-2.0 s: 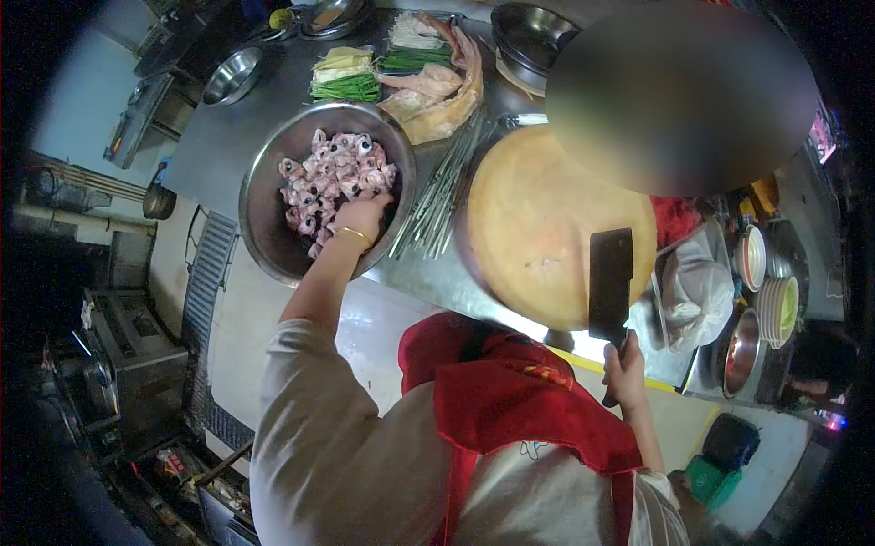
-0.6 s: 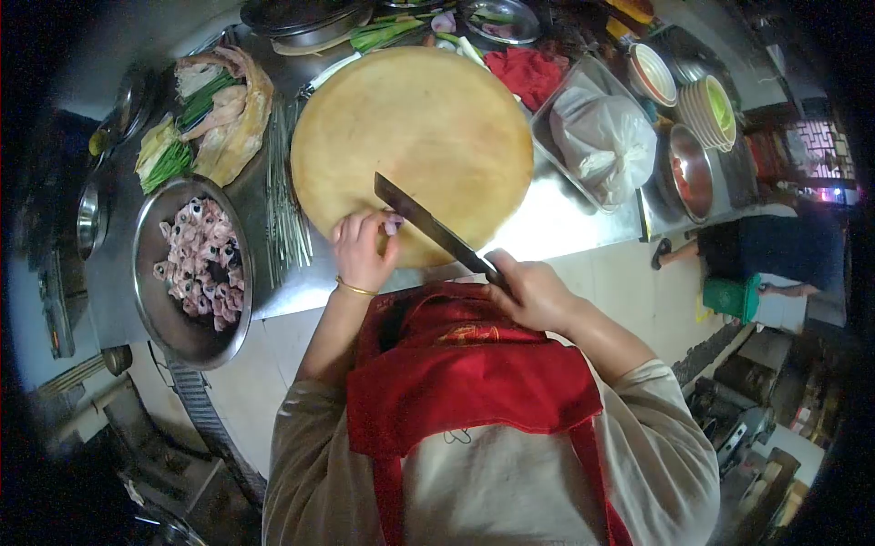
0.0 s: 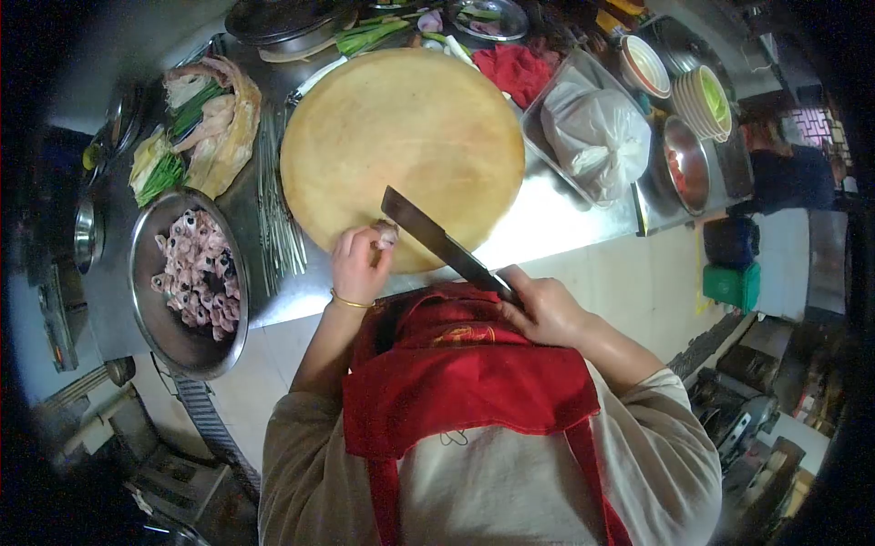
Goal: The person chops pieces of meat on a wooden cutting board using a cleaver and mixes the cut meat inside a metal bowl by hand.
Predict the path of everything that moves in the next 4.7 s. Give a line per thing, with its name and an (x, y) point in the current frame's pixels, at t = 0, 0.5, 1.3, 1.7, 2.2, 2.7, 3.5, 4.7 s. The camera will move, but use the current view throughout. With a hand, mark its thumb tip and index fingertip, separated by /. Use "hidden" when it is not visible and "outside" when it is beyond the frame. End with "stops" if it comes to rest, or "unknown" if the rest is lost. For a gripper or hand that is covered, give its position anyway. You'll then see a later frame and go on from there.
dark steel cleaver: (446, 244) (436, 247) (438, 250) (503, 226) (494, 217) (485, 210) (449, 240) (433, 247)
small pink meat piece: (386, 235) (387, 237) (382, 243) (390, 221) (233, 284) hidden hidden hidden
small pink meat piece: hidden hidden hidden hidden hidden (211, 253) (388, 244) (392, 242)
left hand: (386, 244)/(379, 236) (392, 240)/(384, 231) (383, 249)/(375, 234) (385, 223)/(375, 206) (235, 289)/(228, 275) (221, 260)/(208, 237) (391, 246)/(383, 230) (391, 247)/(385, 237)
right hand: (498, 307)/(501, 279) (496, 307)/(495, 277) (497, 295)/(497, 275) (536, 279)/(539, 268) (525, 267)/(530, 257) (520, 268)/(526, 255) (503, 302)/(504, 276) (492, 297)/(497, 276)

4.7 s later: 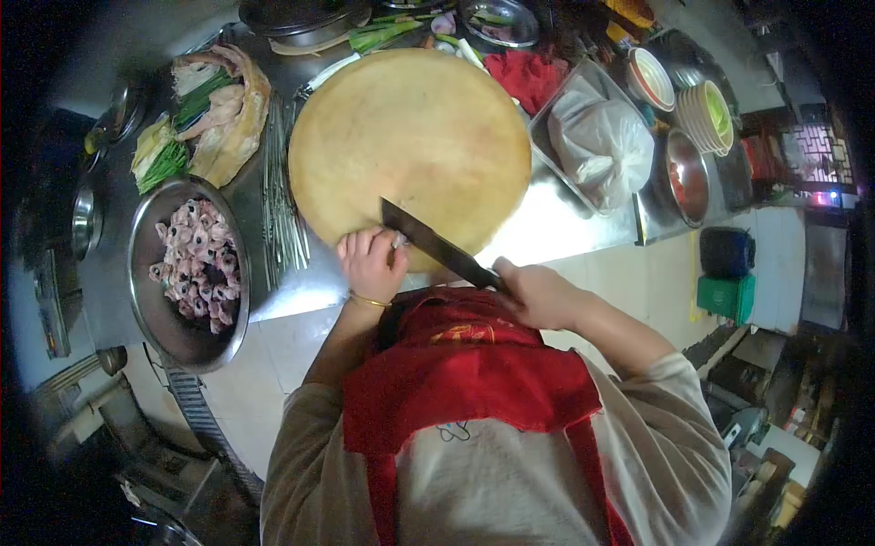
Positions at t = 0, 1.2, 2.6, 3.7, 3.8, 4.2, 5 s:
dark steel cleaver: (440, 247) (491, 206) (441, 236) (386, 199) (401, 218) (508, 248) (498, 206)
small pink meat piece: hidden hidden (381, 226) (382, 228) (381, 227) (395, 210) hidden
left hand: (398, 246)/(392, 236) (238, 282)/(230, 270) (384, 230)/(378, 220) (383, 233)/(378, 221) (382, 232)/(376, 222) (397, 227)/(386, 204) (233, 309)/(224, 300)
right hand: (497, 299)/(502, 279) (525, 261)/(528, 249) (496, 295)/(499, 274) (423, 250)/(434, 232) (447, 267)/(456, 251) (551, 301)/(555, 294) (526, 259)/(531, 250)

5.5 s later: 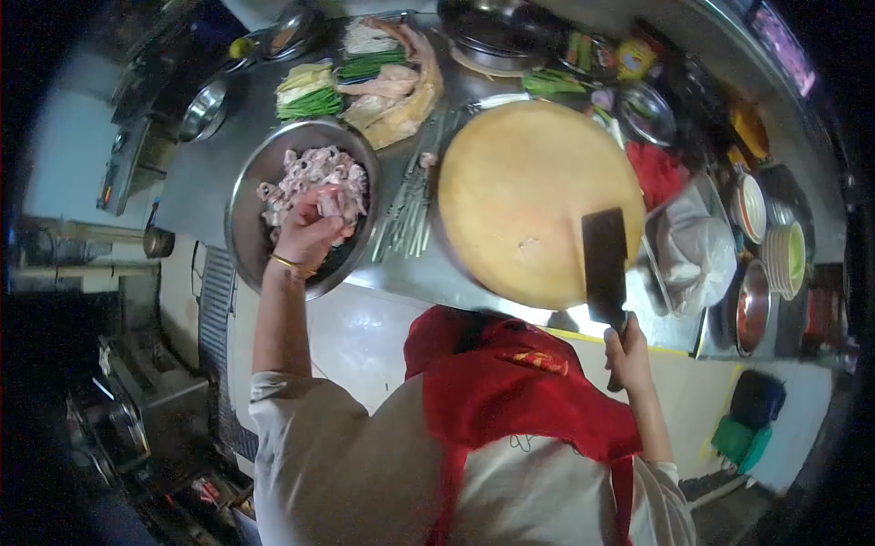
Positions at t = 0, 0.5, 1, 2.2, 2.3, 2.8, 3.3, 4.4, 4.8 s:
dark steel cleaver: (606, 273) (594, 274) (560, 279) (598, 303) (606, 290) (610, 286) (607, 288) (604, 267) (574, 270)
small pink meat piece: (331, 206) (517, 241) (515, 245) (525, 247) (526, 250) hidden hidden hidden hidden
small pink meat piece: hidden hidden hidden hidden hidden hidden hidden (332, 192) (502, 236)
left hand: (346, 222)/(346, 194) (514, 253)/(513, 233) (515, 253)/(516, 239) (526, 255)/(525, 237) (526, 256)/(524, 241) (387, 167)/(381, 145) (409, 140)/(411, 127) (333, 192)/(344, 176) (509, 245)/(501, 227)
right hand: (608, 330)/(614, 324) (602, 337)/(613, 323) (579, 346)/(590, 332) (610, 364)/(615, 352) (608, 351)/(616, 342) (610, 341)/(617, 336) (608, 340)/(615, 334) (609, 322)/(615, 314) (591, 340)/(601, 321)

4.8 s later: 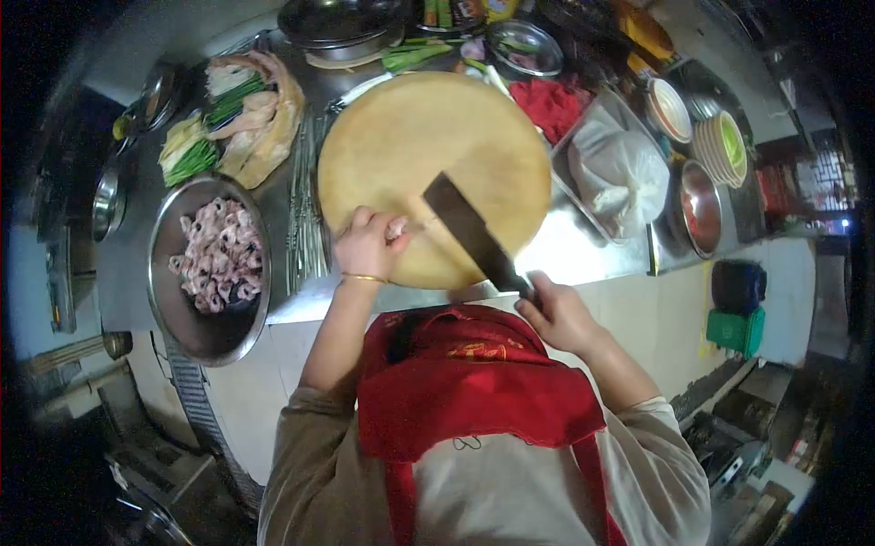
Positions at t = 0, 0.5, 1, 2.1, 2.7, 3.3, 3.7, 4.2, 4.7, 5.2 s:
dark steel cleaver: (477, 239) (448, 248) (400, 213) (437, 266) (399, 249) (485, 244) (350, 260) (343, 202) (444, 200) (441, 201)
left hand: (405, 236)/(391, 220) (394, 235)/(392, 226) (393, 237)/(393, 226) (380, 253)/(375, 244) (377, 257)/(374, 248) (430, 231)/(409, 202) (314, 236)/(301, 225) (214, 285)/(195, 271) (218, 293)/(218, 287) (222, 285)/(218, 272)
right hand: (520, 306)/(526, 282) (499, 307)/(501, 277) (444, 259)/(452, 241) (491, 319)/(490, 292) (452, 295)/(457, 273) (510, 284)/(505, 278) (394, 305)/(390, 295) (384, 252)/(383, 235) (463, 253)/(468, 247) (458, 253)/(463, 248)

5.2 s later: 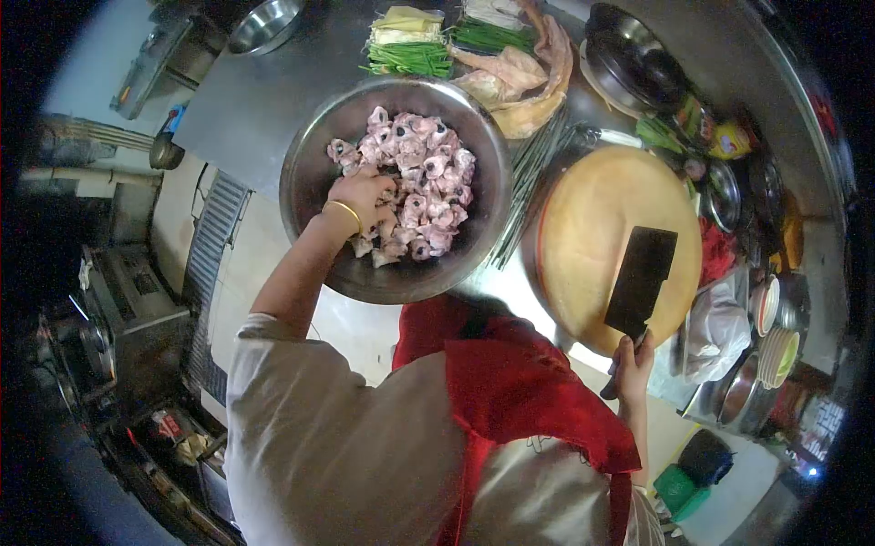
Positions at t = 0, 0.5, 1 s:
left hand: (384, 203)/(385, 187) (417, 168)/(424, 124) (366, 157)/(374, 148)

